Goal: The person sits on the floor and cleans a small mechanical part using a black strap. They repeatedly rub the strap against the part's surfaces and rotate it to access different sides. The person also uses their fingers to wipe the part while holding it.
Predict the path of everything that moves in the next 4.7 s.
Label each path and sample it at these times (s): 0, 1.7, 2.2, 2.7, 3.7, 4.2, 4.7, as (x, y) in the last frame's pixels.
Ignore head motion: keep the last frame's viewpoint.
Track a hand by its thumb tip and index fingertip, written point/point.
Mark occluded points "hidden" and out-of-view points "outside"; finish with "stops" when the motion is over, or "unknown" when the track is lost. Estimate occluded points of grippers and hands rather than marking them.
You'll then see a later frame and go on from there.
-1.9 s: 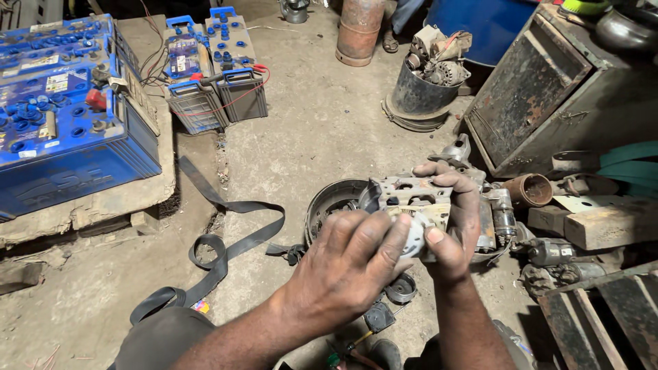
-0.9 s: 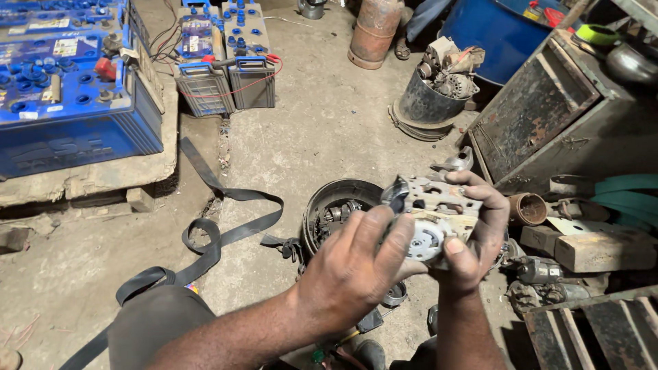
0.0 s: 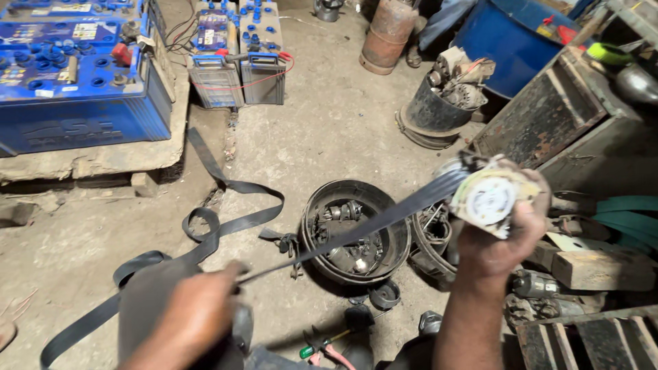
metal seat belt retractor with white wheel: (493, 195) (503, 174) (504, 180) (422, 192) (449, 219) (421, 208) (404, 209)
black seat belt strap: (344, 236) hidden hidden (311, 251) (240, 284) (230, 289) (210, 312)
right hand: (525, 207)/(517, 173) (528, 185)/(518, 163) (533, 191)/(526, 168) (450, 202)/(454, 169) (476, 242)/(474, 193) (432, 230)/(449, 187) (409, 236)/(428, 192)

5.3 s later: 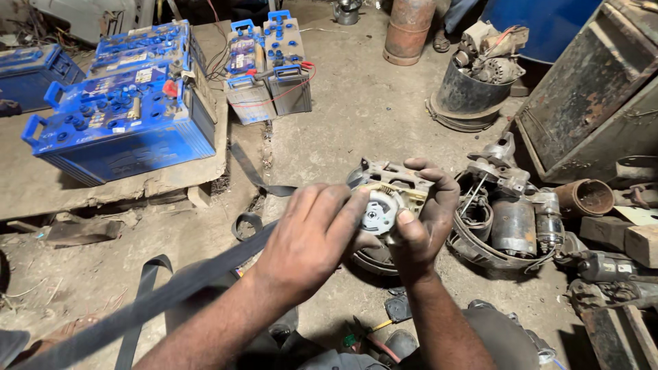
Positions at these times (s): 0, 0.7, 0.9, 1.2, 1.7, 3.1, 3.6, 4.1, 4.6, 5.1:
metal seat belt retractor with white wheel: (389, 200) (382, 200) (380, 201) (370, 205) (364, 202) (359, 202) (360, 202) (357, 207) stops
black seat belt strap: (175, 288) (169, 299) (168, 289) (159, 273) (163, 289) stops
left hand: (365, 242)/(367, 191) (351, 234)/(370, 187) (360, 238)/(366, 185) (354, 252)/(352, 191) (360, 241)/(353, 189) (335, 249)/(356, 204) (337, 248)/(353, 204) (349, 254)/(336, 198) (346, 249)/(332, 197) (332, 246)/(344, 202)
right hand: (407, 214)/(423, 172) (400, 212)/(414, 170) (394, 213)/(407, 172) (386, 217)/(399, 174) (381, 214)/(396, 173) (373, 216)/(389, 177) (374, 216)/(390, 176) (371, 219)/(386, 180) (368, 222)/(382, 181) (372, 219)/(386, 177)

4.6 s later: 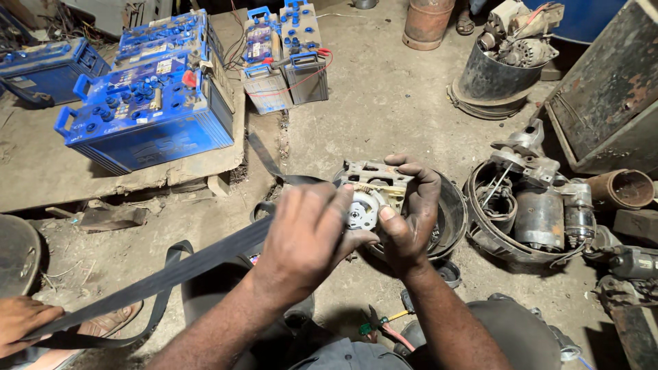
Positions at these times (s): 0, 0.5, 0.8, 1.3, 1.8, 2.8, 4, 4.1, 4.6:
black seat belt strap: (180, 271) (182, 269) (186, 267) (187, 267) (189, 259) (188, 263) (189, 264) (189, 261) (187, 266)
left hand: (364, 239)/(349, 184) (349, 235)/(362, 190) (358, 238)/(364, 191) (352, 239)/(376, 204) (342, 241)/(367, 201) (349, 250)/(365, 205) (362, 238)/(353, 198) (341, 235)/(357, 200) (364, 243)/(343, 200)

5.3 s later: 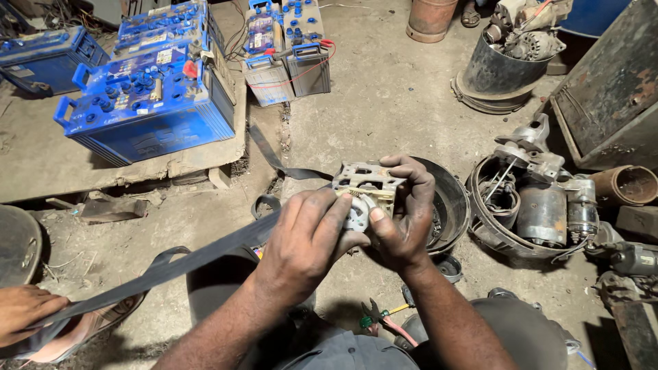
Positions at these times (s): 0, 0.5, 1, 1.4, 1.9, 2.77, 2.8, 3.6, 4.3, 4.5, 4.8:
left hand: (362, 238)/(347, 194) (362, 239)/(348, 193) (359, 238)/(349, 196) (365, 239)/(343, 193) (363, 238)/(339, 190) (336, 242)/(352, 197) (337, 242)/(353, 197) (333, 238)/(355, 203) (358, 244)/(339, 194) (337, 252)/(352, 206) (360, 243)/(335, 193)
right hand: (377, 212)/(395, 170) (375, 212)/(393, 170) (379, 212)/(396, 169) (380, 210)/(396, 169) (380, 210)/(395, 168) (378, 211)/(395, 170) (377, 211)/(394, 170) (381, 208)/(395, 169) (373, 210)/(386, 170) (372, 212)/(384, 171) (371, 212)/(381, 173)

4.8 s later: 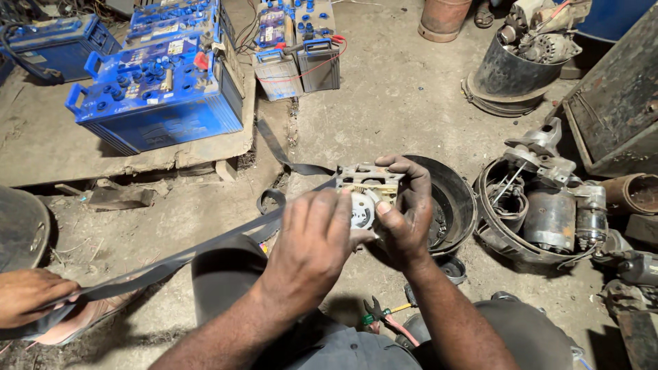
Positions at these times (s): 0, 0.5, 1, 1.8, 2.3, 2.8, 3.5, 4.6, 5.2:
metal seat belt retractor with white wheel: (366, 197) (362, 199) (357, 203) (340, 202) (325, 205) (309, 212) (304, 222) (289, 227) (287, 226)
black seat belt strap: (193, 253) (194, 251) (194, 252) (189, 249) (180, 254) (171, 259) (175, 258) (161, 263) (157, 264)
left hand: (370, 237)/(347, 185) (364, 241)/(345, 190) (354, 245)/(337, 198) (324, 256)/(339, 211) (307, 255)/(317, 212) (299, 262)/(308, 220) (305, 264)/(277, 215) (273, 264)/(268, 222) (286, 260)/(261, 221)
right hand: (382, 207)/(393, 168) (378, 209)/(390, 169) (373, 212)/(385, 172) (353, 214)/(366, 174) (339, 216)/(350, 177) (326, 222)/(337, 184) (317, 228)/(324, 189) (303, 231)/(310, 194) (300, 233)/(309, 197)

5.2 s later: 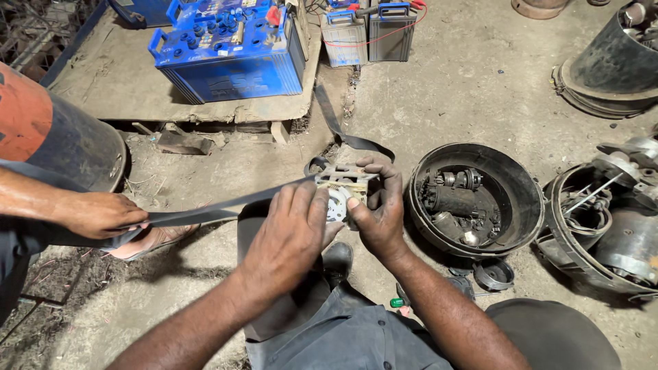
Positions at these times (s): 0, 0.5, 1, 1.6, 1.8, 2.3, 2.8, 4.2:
metal seat belt retractor with white wheel: (342, 193) (338, 197) (334, 201) (325, 203) (321, 204) (318, 207) (322, 202) (324, 205)
left hand: (338, 226)/(319, 184) (337, 229)/(320, 188) (333, 238)/(311, 187) (303, 241)/(318, 205) (322, 245)/(300, 206) (321, 240)/(287, 198) (306, 240)/(318, 206) (322, 241)/(305, 201)
right hand: (354, 202)/(368, 168) (352, 203)/(365, 167) (350, 206)/(361, 171) (331, 213)/(350, 176) (329, 216)/(349, 176) (328, 214)/(345, 175) (330, 212)/(346, 175) (335, 212)/(350, 175)

